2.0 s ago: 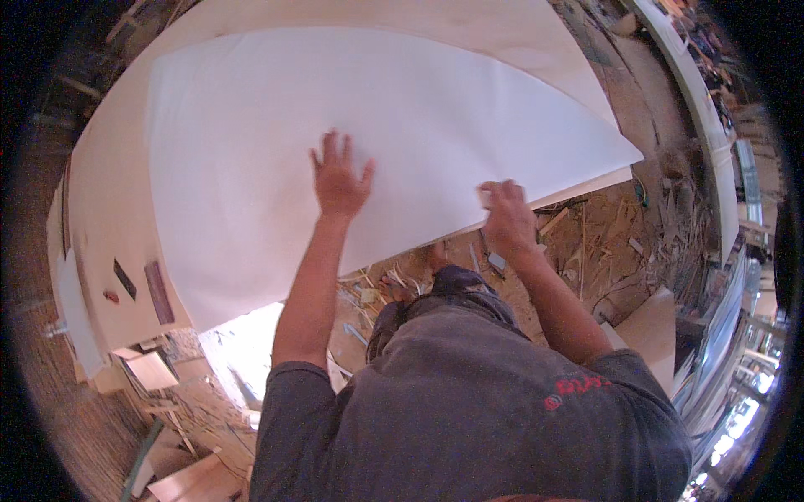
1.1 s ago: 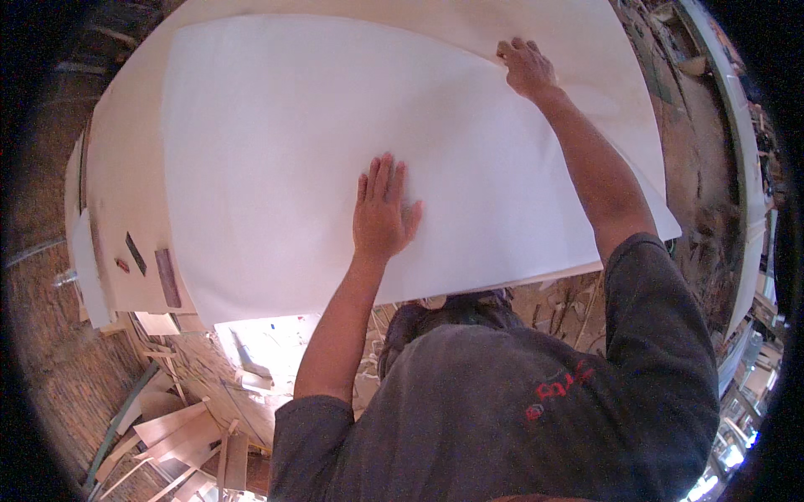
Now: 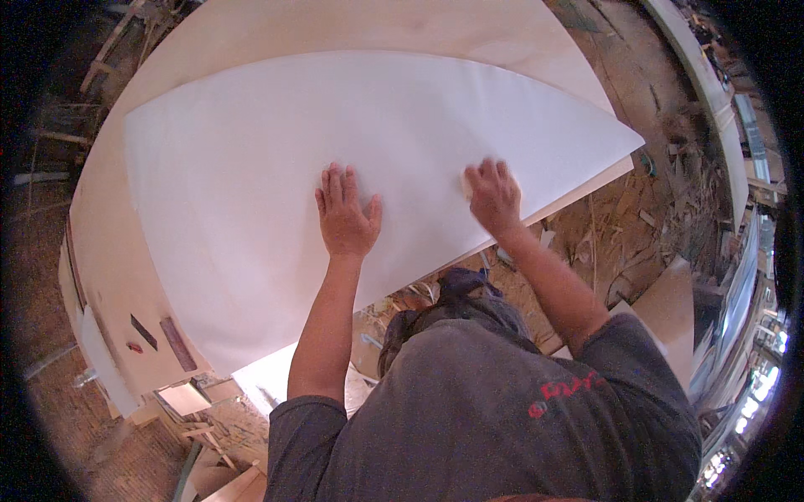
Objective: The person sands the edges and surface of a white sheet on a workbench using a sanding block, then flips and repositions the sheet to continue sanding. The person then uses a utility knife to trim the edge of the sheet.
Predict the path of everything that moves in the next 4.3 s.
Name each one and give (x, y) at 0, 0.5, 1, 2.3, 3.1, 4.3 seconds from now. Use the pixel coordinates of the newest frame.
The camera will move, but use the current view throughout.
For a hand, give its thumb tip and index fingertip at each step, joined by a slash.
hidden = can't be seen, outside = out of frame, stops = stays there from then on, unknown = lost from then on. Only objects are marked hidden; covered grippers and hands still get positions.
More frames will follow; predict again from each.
small pale sanding block: (469, 184) (468, 58) (502, 151) (536, 78) (472, 160) (587, 154)
left hand: (374, 198)/(347, 169) (372, 206)/(347, 174) (371, 198)/(345, 169) (365, 204)/(341, 174) (362, 203)/(339, 172) (356, 207)/(336, 175)
right hand: (478, 185)/(472, 173) (475, 60)/(466, 54) (511, 155)/(499, 141) (534, 84)/(532, 72) (482, 165)/(479, 147) (589, 159)/(594, 153)

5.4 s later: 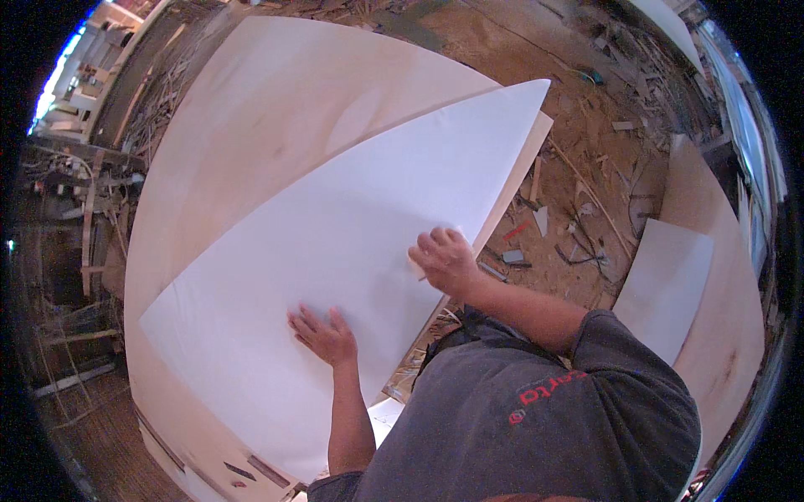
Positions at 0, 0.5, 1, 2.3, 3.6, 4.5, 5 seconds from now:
small pale sanding block: (420, 265) (488, 119) (548, 82) (434, 207) (502, 112) (532, 113) (445, 222)
right hand: (427, 257)/(418, 243) (493, 123)/(492, 113) (546, 78)/(543, 65) (445, 189)/(431, 184) (501, 111)/(506, 100) (541, 114)/(533, 100) (496, 95)/(479, 83)

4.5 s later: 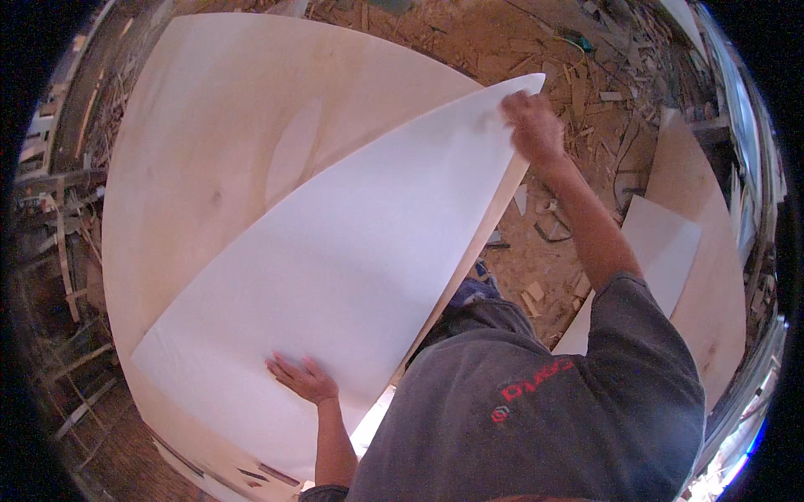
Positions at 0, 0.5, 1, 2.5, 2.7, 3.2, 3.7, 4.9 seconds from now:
small pale sanding block: (509, 115) (402, 260) (314, 378) (177, 295) (217, 326) (376, 415) (291, 388) (244, 347)
left hand: (305, 356)/(276, 353) (310, 343)/(278, 342) (319, 420)/(299, 427) (279, 449)/(269, 452) (277, 446)/(268, 449) (272, 433)/(261, 437) (279, 441)/(266, 444) (278, 441)/(264, 444)
right hand: (521, 117)/(511, 99) (464, 93)/(442, 79) (317, 371)/(305, 375) (176, 291)/(173, 290) (215, 325)/(211, 319) (376, 412)/(372, 411) (296, 386)/(284, 386) (246, 347)/(238, 343)

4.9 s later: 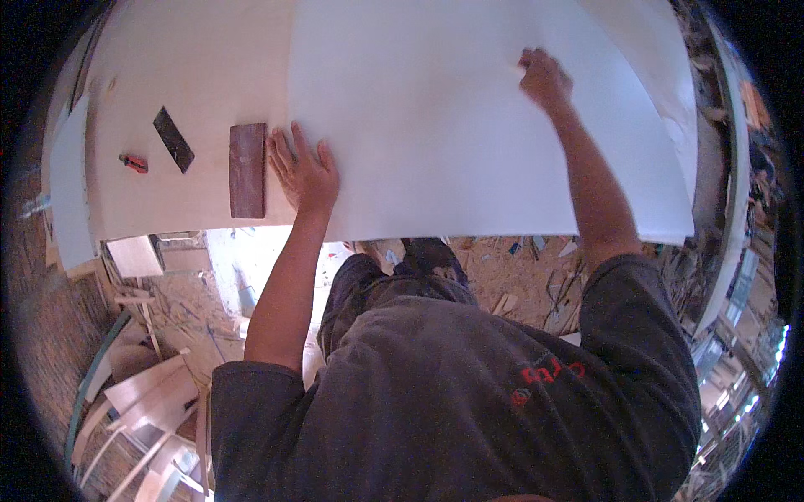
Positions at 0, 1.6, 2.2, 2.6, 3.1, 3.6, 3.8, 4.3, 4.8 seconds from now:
small pale sanding block: (521, 69) outside (479, 222) (479, 202) outside outside outside (461, 248) (466, 107)
left hand: (325, 143)/(294, 123) (343, 139)/(320, 104) (353, 113)/(326, 85) (352, 120)/(326, 90) (341, 148)/(318, 111) (342, 142)/(319, 107) (345, 135)/(321, 100) (335, 125)/(310, 93) (307, 93)/(284, 66)
right hand: (530, 74)/(525, 62) outside (491, 223)/(487, 212) (492, 204)/(487, 189) outside outside outside (469, 260)/(464, 247) (478, 112)/(471, 97)

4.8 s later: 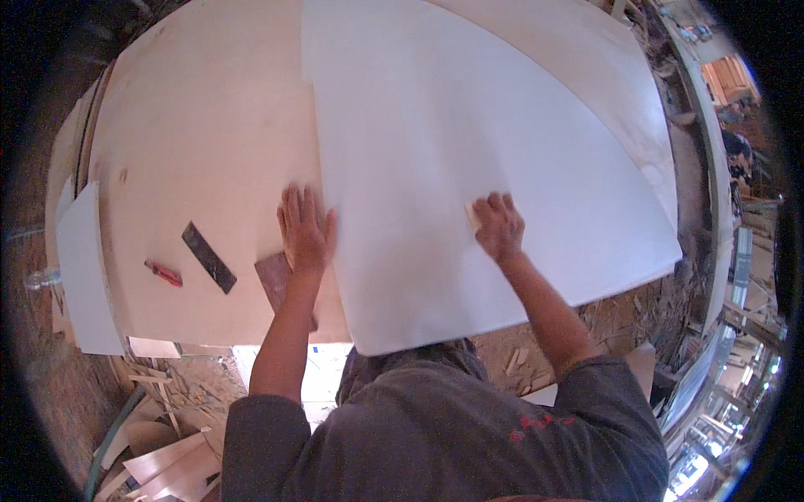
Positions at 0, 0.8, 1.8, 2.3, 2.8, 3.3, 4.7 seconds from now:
small pale sanding block: (475, 215) (433, 11) (471, 311) (434, 109) outside (436, 76) (396, 17)
left hand: (332, 213)/(306, 187) (331, 232)/(303, 202) (352, 207)/(309, 175) (349, 230)/(308, 193) (350, 241)/(307, 203) (348, 226)/(306, 190) (348, 241)/(308, 204)
right hand: (486, 218)/(479, 206) (446, 14)/(438, 10) (478, 318)/(475, 308) (442, 106)/(437, 97) outside (446, 75)/(440, 72) (405, 16)/(398, 13)

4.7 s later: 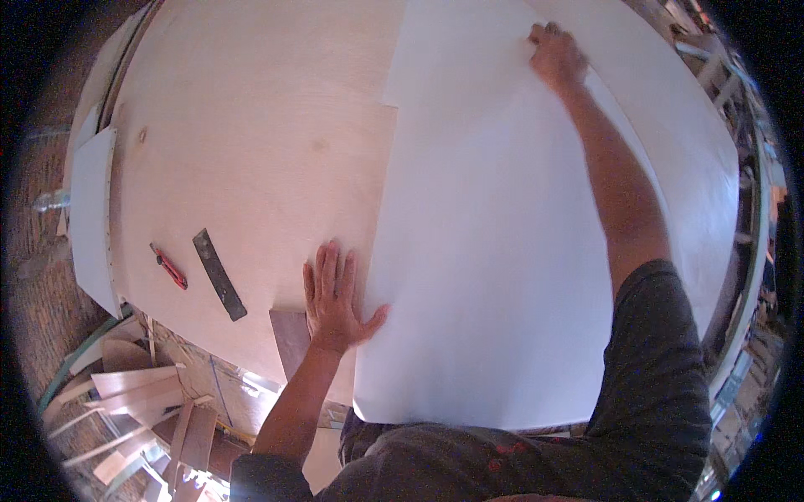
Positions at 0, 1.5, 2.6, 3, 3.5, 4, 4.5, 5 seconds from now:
small pale sanding block: (531, 44) (452, 396) outside (516, 135) (423, 416) (445, 292) outside outside
left hand: (384, 304)/(352, 251) (401, 274)/(364, 221) (389, 307)/(357, 255) (389, 288)/(359, 237) (402, 270)/(368, 216) (395, 284)/(362, 232) (390, 308)/(358, 254) (390, 307)/(359, 254)
right hand: (543, 49)/(535, 40) (457, 402)/(456, 398) outside (529, 142)/(523, 131) (424, 419)/(429, 411) (453, 290)/(456, 279) outside outside

